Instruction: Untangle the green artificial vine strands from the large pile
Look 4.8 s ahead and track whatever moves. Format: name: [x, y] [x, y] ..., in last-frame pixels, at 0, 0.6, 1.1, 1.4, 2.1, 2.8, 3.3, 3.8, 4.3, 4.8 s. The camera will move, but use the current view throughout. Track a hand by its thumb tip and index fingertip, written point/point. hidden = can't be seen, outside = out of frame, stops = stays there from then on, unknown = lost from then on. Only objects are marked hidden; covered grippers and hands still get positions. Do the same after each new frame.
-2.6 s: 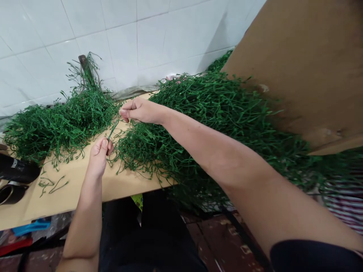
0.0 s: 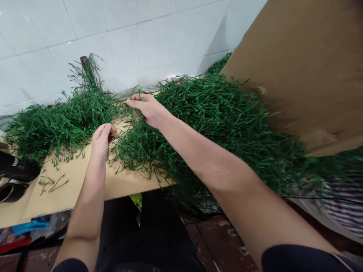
long curled green vine strand: [138, 95] [135, 101] [152, 85] [138, 93] [160, 77] [127, 96] [134, 115] [153, 85] [173, 54] [124, 85]
left hand: [113, 123]/[113, 131] [130, 127]/[131, 134] [132, 143]/[134, 149] [142, 131]/[137, 126] [129, 140]/[125, 145] [148, 123]/[146, 131] [133, 119]/[133, 128] [136, 131]/[132, 143] [114, 157]/[113, 172] [124, 141]/[118, 132]
right hand: [123, 98]/[130, 106] [124, 107]/[129, 113] [144, 91]/[145, 95] [128, 101]/[133, 107] [153, 83]/[151, 87] [120, 103]/[127, 107] [125, 118]/[134, 123] [147, 112]/[145, 115] [172, 69]/[169, 81] [136, 91]/[143, 103]

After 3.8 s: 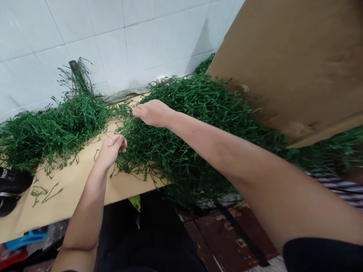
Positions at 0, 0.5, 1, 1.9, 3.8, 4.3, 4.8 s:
long curled green vine strand: [143, 88] [159, 57] [114, 90] [114, 103] [167, 66] [120, 76] [120, 77]
left hand: [129, 134]/[126, 147] [107, 163]/[107, 178] [118, 144]/[112, 135] [124, 126]/[129, 131] [132, 144]/[136, 154] [126, 128]/[119, 120] [131, 135]/[132, 149]
right hand: [139, 114]/[137, 117] [159, 72]/[159, 83] [126, 95]/[134, 107] [114, 108]/[118, 118] [152, 83]/[148, 91] [123, 100]/[127, 110] [126, 95]/[128, 104]

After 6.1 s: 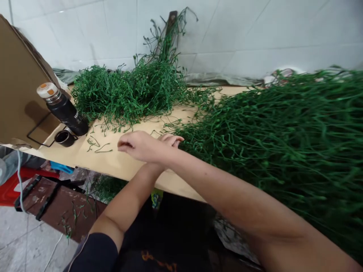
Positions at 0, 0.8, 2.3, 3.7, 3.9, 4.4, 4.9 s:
small tangled green vine clump: hidden hidden [203, 142] [239, 145] [237, 152] [224, 148] [274, 170]
short green vine sprig: hidden hidden hidden [200, 132] [198, 124] [185, 128] [179, 126]
left hand: [177, 142]/[183, 143] [177, 147]/[183, 145] [125, 68]/[131, 77] [251, 125]/[228, 120] [228, 119]/[216, 125] [216, 97]/[208, 116] [220, 95]/[211, 98]
right hand: [119, 147]/[119, 150] [115, 95]/[116, 96] [238, 146]/[204, 143] [237, 142]/[230, 141] [249, 143]/[239, 148] [231, 154]/[231, 169] [291, 153]/[278, 172]

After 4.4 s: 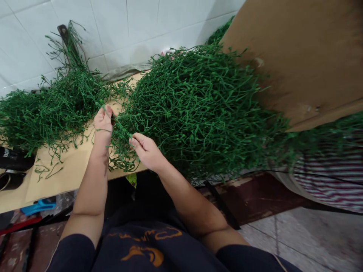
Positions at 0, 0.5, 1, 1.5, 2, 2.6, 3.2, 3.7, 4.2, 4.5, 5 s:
small tangled green vine clump: [124, 136] [141, 140] [142, 142] [141, 143] [136, 145] [140, 144] [143, 144] [141, 136] [142, 147] [144, 137] [149, 130]
thin green vine sprig: hidden hidden hidden hidden hidden hidden hidden hidden hidden [118, 114] [126, 119]
left hand: [109, 102]/[114, 116] [118, 97]/[114, 100] [126, 110]/[123, 109] [117, 107]/[118, 109] [106, 115]/[103, 118] [135, 114]/[132, 116] [113, 90]/[110, 90] [128, 122]/[128, 126] [92, 103]/[96, 108] [128, 106]/[129, 110] [139, 108]/[136, 121]
right hand: [129, 137]/[136, 146] [144, 127]/[151, 138] [148, 127]/[152, 137] [148, 130]/[151, 140] [142, 131]/[146, 140] [147, 132]/[149, 142] [149, 132]/[150, 142] [147, 119]/[151, 129] [141, 131]/[153, 142] [147, 121]/[149, 119] unknown

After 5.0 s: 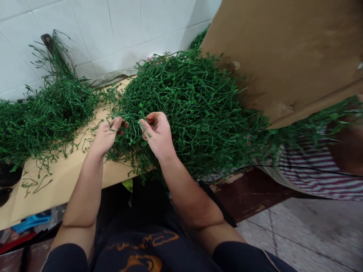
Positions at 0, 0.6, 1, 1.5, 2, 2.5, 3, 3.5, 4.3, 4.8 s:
small tangled green vine clump: [137, 138] [133, 152] [144, 145] [145, 144] [136, 141] [133, 144] [135, 135] [131, 141] [138, 140] [137, 137]
thin green vine sprig: [114, 127] [99, 134] hidden hidden hidden hidden hidden hidden hidden hidden
left hand: [125, 116]/[124, 128] [97, 104]/[99, 115] [108, 97]/[107, 109] [115, 107]/[114, 105] [124, 112]/[121, 109] [114, 109]/[114, 114] [120, 111]/[118, 108] [119, 105]/[117, 119] [114, 100]/[115, 108] [131, 107]/[128, 120]

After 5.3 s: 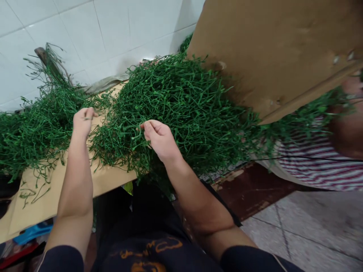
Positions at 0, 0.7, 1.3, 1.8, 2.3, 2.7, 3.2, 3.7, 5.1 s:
small tangled green vine clump: [140, 147] [136, 142] [129, 145] [141, 155] [133, 150] [135, 146] [139, 143] [137, 146] [148, 171]
right hand: [142, 123]/[141, 135] [135, 125]/[139, 127] [128, 128]/[131, 137] [138, 125]/[140, 139] [126, 122]/[127, 128] [125, 119]/[129, 124] [129, 108]/[129, 121] [132, 112]/[129, 124] [131, 127]/[139, 137]

